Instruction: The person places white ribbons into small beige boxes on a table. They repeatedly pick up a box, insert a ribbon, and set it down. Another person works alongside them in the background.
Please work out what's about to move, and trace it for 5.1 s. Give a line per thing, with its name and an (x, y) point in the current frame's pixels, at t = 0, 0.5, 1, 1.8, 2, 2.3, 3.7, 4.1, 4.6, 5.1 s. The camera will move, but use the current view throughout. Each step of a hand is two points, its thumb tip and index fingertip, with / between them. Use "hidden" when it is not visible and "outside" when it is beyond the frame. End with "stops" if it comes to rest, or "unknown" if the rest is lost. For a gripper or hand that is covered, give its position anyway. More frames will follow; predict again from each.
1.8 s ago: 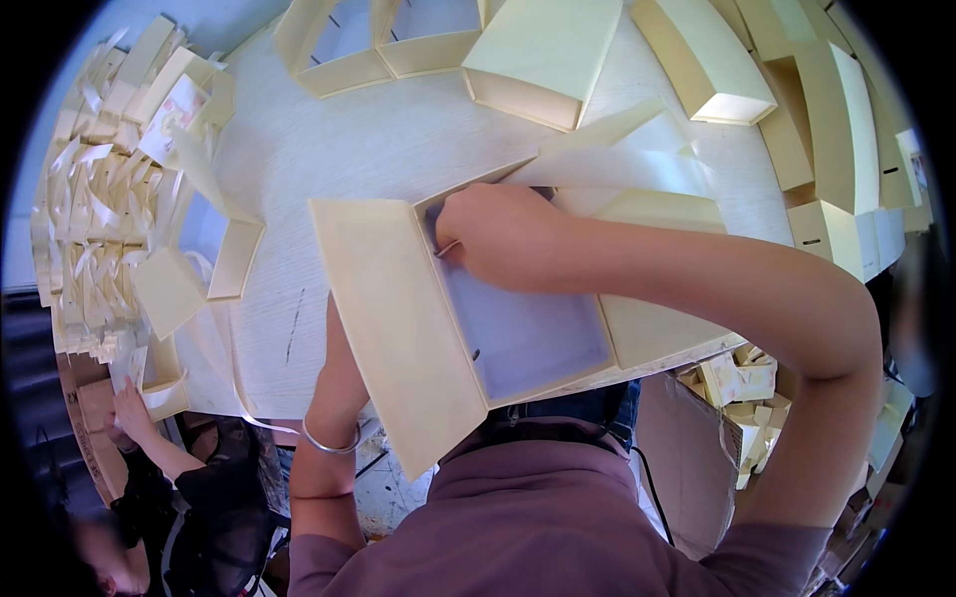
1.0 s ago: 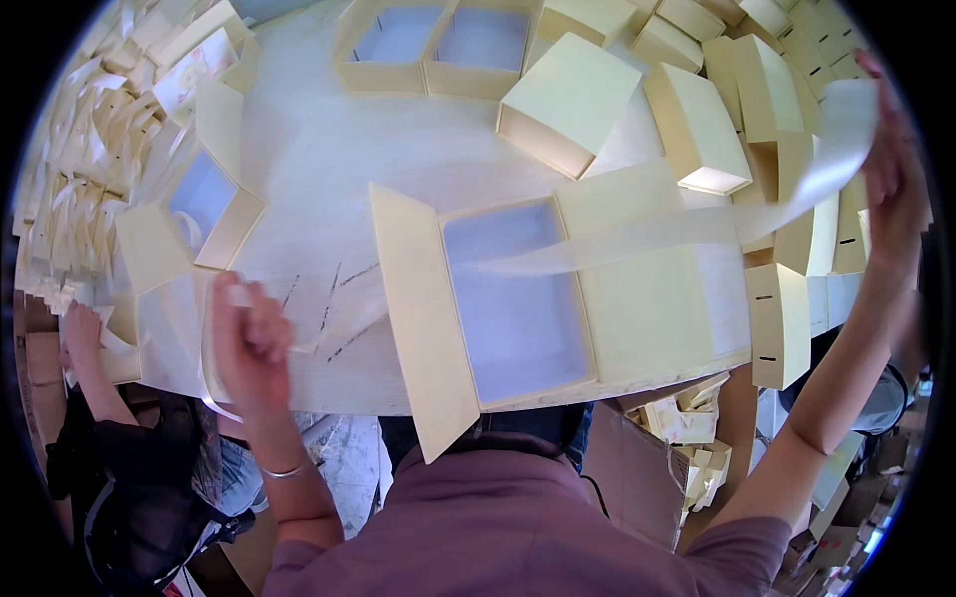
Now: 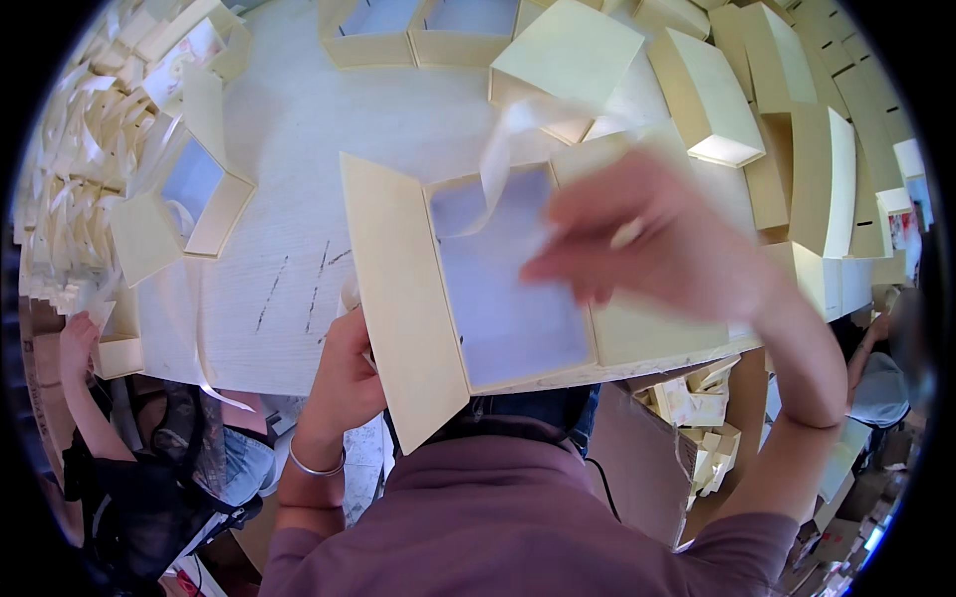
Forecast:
beige gift box with flaps: (508, 279) (502, 276) (500, 275) (502, 275) (501, 276) (504, 274) (217, 168) stops
white satin ribbon: (505, 134) (512, 147) (515, 153) (519, 155) (519, 155) (519, 151) (190, 315) stops
beige gift box with flaps: (568, 63) (568, 63) (568, 63) (568, 63) (568, 63) (568, 63) (568, 63) (567, 79) (576, 202) (573, 228)
left hand: (431, 355)/(426, 311) (434, 372)/(432, 327) (437, 368)/(435, 321) (440, 361)/(437, 312) (439, 363)/(436, 313) (448, 359)/(443, 306) (194, 492)/(172, 479) (542, 190)/(516, 91) (474, 176)/(461, 160) (524, 166)/(508, 122)
right hand: (574, 252)/(581, 258) (540, 340)/(541, 343) (522, 328)/(532, 331) (534, 334)/(552, 333) (534, 335)/(552, 337) (492, 338)/(495, 340) (489, 109)/(483, 57) (614, 54)/(625, 55) (599, 138)/(605, 79) (525, 148)/(551, 114)

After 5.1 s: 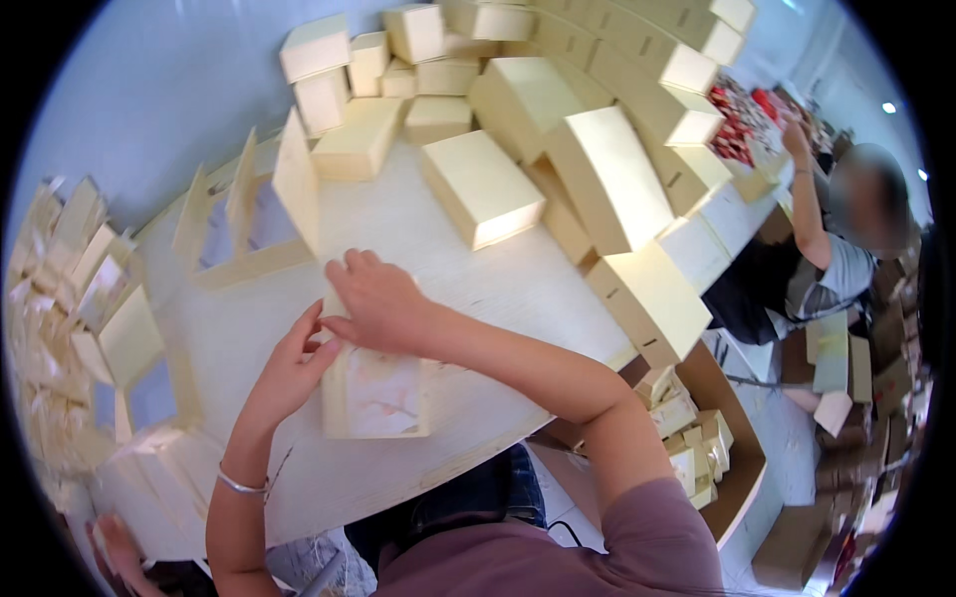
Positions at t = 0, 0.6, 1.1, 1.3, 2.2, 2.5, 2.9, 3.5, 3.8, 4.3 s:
beige gift box with flaps: (376, 373) (357, 343) (383, 381) (373, 389) (352, 412) (371, 394) (343, 389) (364, 385) stops
white satin ribbon: hidden hidden hidden hidden (325, 402) (325, 402) (325, 402) (252, 331) (302, 332) (323, 364)
left hand: (336, 339)/(323, 305) (320, 396)/(312, 350) (357, 417)/(324, 320) (344, 408)/(320, 306) (327, 465)/(317, 425) (306, 468)/(307, 435) (277, 427)/(287, 403) (244, 362)/(188, 282) (261, 294)/(259, 237) (222, 333)/(199, 284)
right hand: (334, 325)/(341, 290) (349, 270)/(385, 283) (450, 470)/(436, 457) (425, 509)/(392, 473) (430, 422)/(418, 366) (493, 312)/(467, 308) (383, 410)/(368, 388) (324, 328)/(317, 332) (413, 279)/(420, 286) (313, 333)/(324, 335)

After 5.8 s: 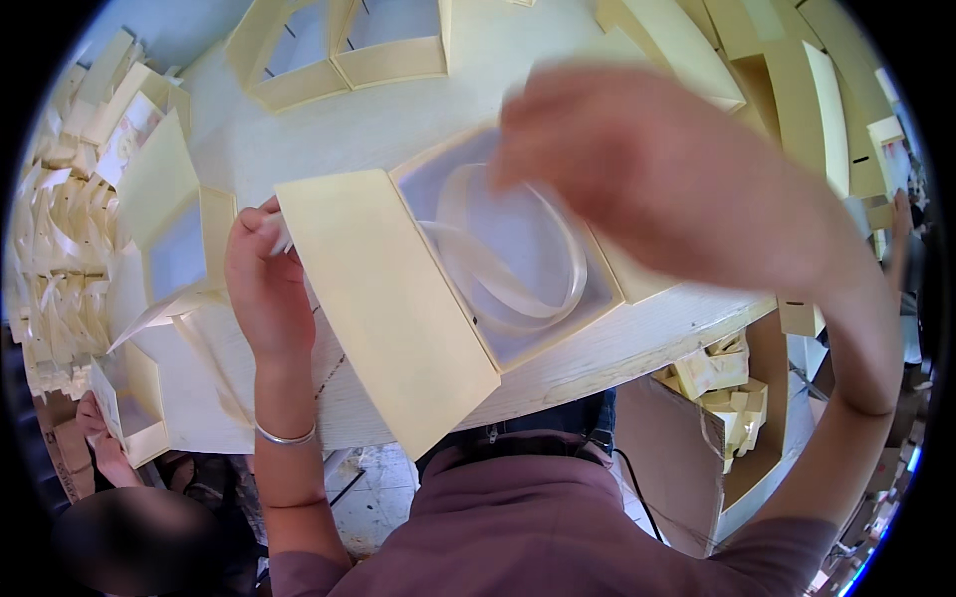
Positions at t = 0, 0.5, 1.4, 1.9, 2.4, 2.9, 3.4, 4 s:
beige gift box with flaps: (500, 254) (500, 254) (500, 254) (484, 244) (476, 247) (476, 243) (480, 247) (411, 274)
white satin ribbon: (500, 269) (479, 252) (548, 203) (490, 188) (500, 191) (502, 199) (500, 203) (293, 415)
left hand: (264, 236)/(278, 220) (234, 229)/(245, 231) (276, 249)/(279, 247) (389, 340)/(396, 313) (422, 315)/(428, 288) (427, 303)/(435, 275) (428, 300)/(432, 270) (192, 455)/(207, 461)
right hand: (571, 198)/(577, 207) (604, 280)/(617, 287) (591, 155)/(587, 178) (548, 271)/(543, 278) (536, 306)/(539, 310) (544, 305)/(555, 310) (512, 313)/(490, 297) (532, 320)/(530, 291)

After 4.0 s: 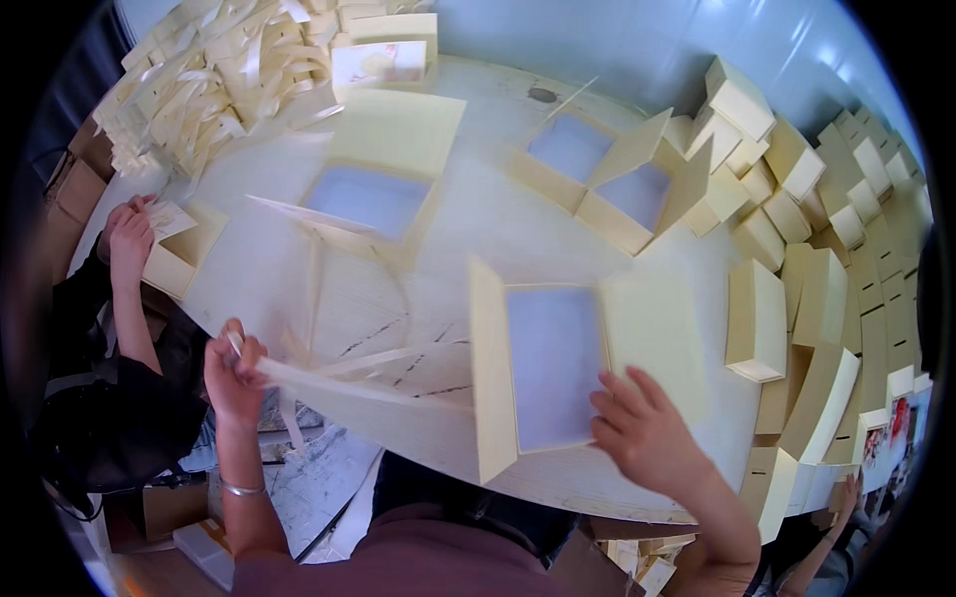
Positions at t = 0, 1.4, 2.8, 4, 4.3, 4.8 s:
beige gift box with flaps: (556, 366) (344, 192) stops
white satin ribbon: (358, 388) (333, 296) stops
beige gift box with flaps: (756, 321) (562, 374) (467, 388) (561, 359) (598, 365) (597, 371)
white satin ribbon: hidden hidden hidden (579, 378) (621, 382) (620, 374)
left hand: (225, 333)/(232, 350) (582, 387)/(600, 311) (569, 334)/(561, 310) (524, 242)/(534, 244) (579, 251)/(581, 265) (588, 261)/(584, 279)
right hand: (598, 441)/(606, 423) (669, 378)/(659, 349) (563, 350)/(583, 323) (703, 340)/(699, 320) (644, 344)/(645, 332) (628, 300)/(620, 317)

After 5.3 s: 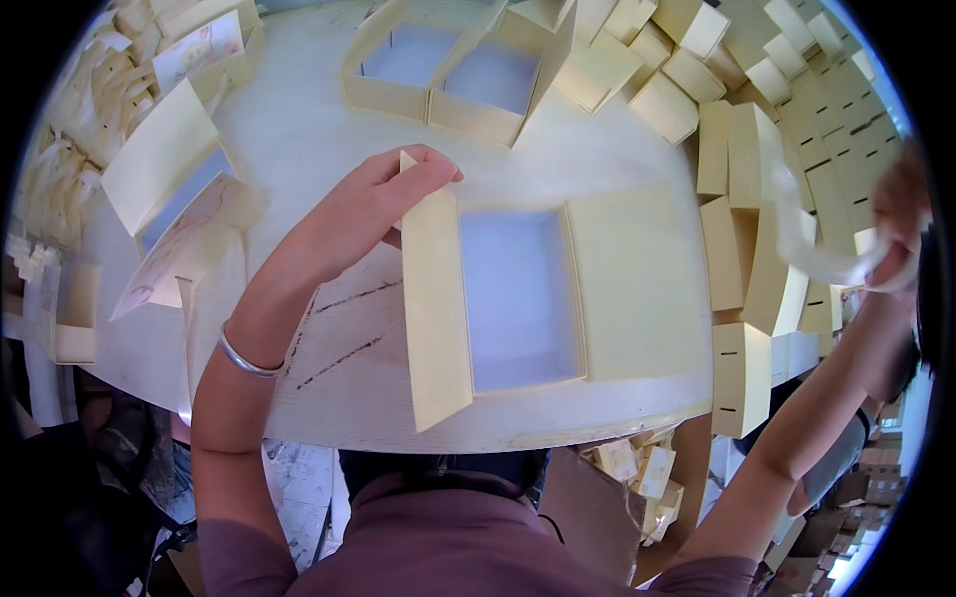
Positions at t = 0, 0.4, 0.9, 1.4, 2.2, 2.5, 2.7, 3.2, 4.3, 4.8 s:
beige gift box with flaps: (520, 296) (502, 297) (488, 308) (487, 310) (464, 292) (469, 292) (493, 283) (432, 270) (262, 211) (262, 211)
white satin ribbon: (814, 254) (654, 259) (659, 257) (521, 267) (538, 238) (556, 223) (524, 226) (256, 425) (217, 357) (217, 357)
beige gift box with flaps: (780, 269) (780, 269) (780, 269) (780, 269) (780, 269) (780, 269) (780, 269) (780, 269) (789, 262) (565, 301)
left hand: (444, 161)/(456, 188) (429, 156)/(442, 185) (412, 149)/(447, 179) (415, 269)/(415, 249) (389, 358)/(404, 332) (415, 369)/(437, 344) (315, 312)/(316, 294) (168, 512)/(168, 513) (340, 453)/(336, 447) (450, 433)/(457, 394)

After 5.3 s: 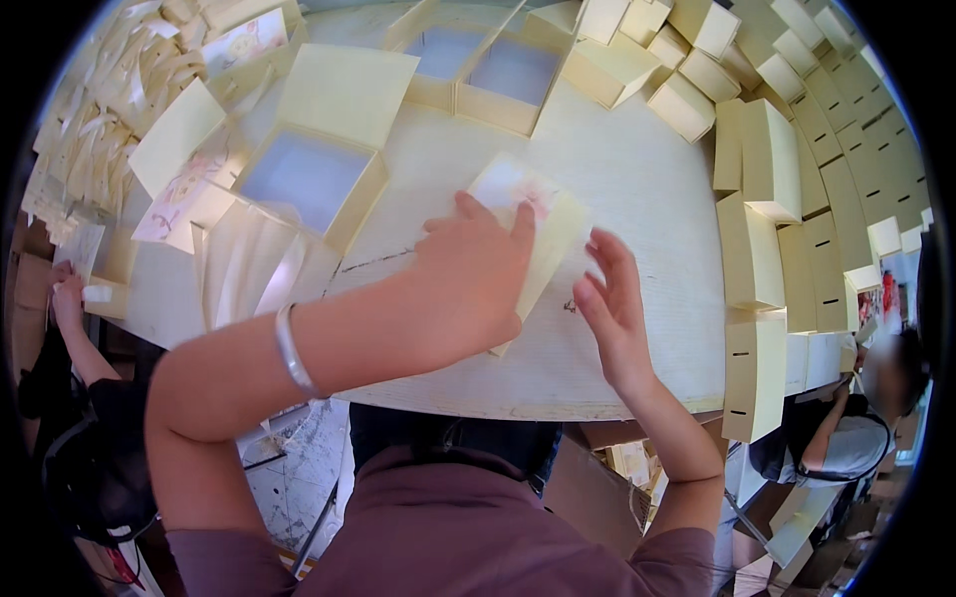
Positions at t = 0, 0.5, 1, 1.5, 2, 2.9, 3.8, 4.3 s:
beige gift box with flaps: (515, 246) (497, 251) (533, 253) (563, 255) (579, 250) (579, 250) (510, 258) (521, 265)
white satin ribbon: hidden hidden (533, 257) (565, 285) (628, 191) (701, 271) (571, 299) (556, 284)
left hand: (491, 301)/(507, 209) (419, 244)/(444, 208) (422, 266)/(439, 228) (488, 267)/(483, 213) (578, 182)/(579, 59) (577, 192)/(596, 122) (459, 245)/(460, 219) (465, 242)/(465, 222)
right hand: (577, 284)/(598, 232) (512, 197)/(524, 164) (665, 202)/(654, 171) (533, 218)/(528, 212) (634, 163)/(627, 150) unknown

